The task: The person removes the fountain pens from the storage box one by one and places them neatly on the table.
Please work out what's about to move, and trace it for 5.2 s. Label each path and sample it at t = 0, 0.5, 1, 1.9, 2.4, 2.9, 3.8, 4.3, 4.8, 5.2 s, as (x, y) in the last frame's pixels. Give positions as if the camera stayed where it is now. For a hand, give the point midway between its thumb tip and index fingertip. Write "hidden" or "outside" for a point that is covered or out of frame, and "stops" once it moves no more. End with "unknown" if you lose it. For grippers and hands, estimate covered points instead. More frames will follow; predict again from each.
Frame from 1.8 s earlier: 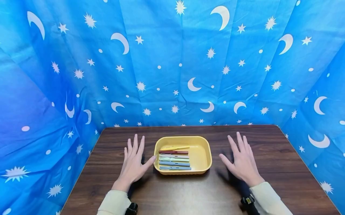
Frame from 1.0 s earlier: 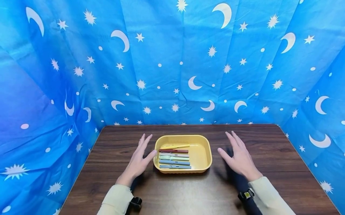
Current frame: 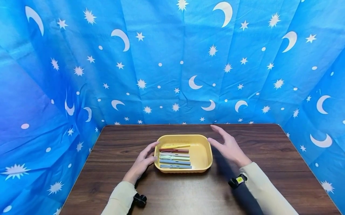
right hand: (202, 131) (191, 131) (181, 134) (173, 139) (173, 141) (173, 143) (175, 145) stops

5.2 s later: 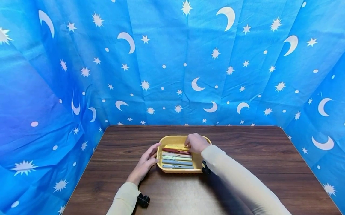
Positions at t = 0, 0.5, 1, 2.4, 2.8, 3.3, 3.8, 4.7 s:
yellow fountain pen: (177, 147) (177, 148) (178, 149) (182, 147) (184, 144) (190, 144) (208, 137) (226, 138)
right hand: (179, 147) (179, 146) (179, 149) (179, 144) (182, 142) (189, 142) (206, 136) (224, 138)

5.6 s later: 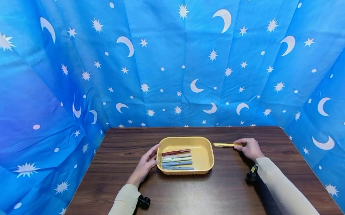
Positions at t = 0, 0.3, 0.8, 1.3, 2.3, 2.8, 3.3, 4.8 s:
right hand: (225, 144) (225, 144) (225, 143) (225, 144) (225, 144) (225, 144) (225, 144) (203, 132)

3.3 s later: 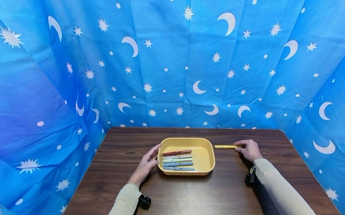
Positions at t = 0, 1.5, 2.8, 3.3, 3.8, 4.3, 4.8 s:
right hand: (226, 145) (205, 133) (176, 135) (175, 138) (174, 141) (173, 143) (175, 149)

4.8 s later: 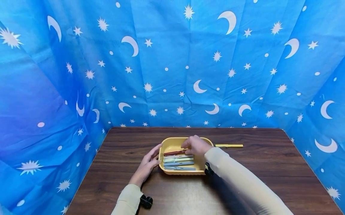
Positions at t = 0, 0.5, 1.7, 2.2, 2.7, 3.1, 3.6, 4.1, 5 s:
dark red fountain pen: (178, 152) (178, 153) (180, 146) (181, 147) (183, 144) (188, 142) (194, 141) (209, 139) (231, 144)
right hand: (175, 149) (178, 151) (178, 144) (179, 144) (183, 143) (188, 142) (194, 140) (207, 137) (229, 142)

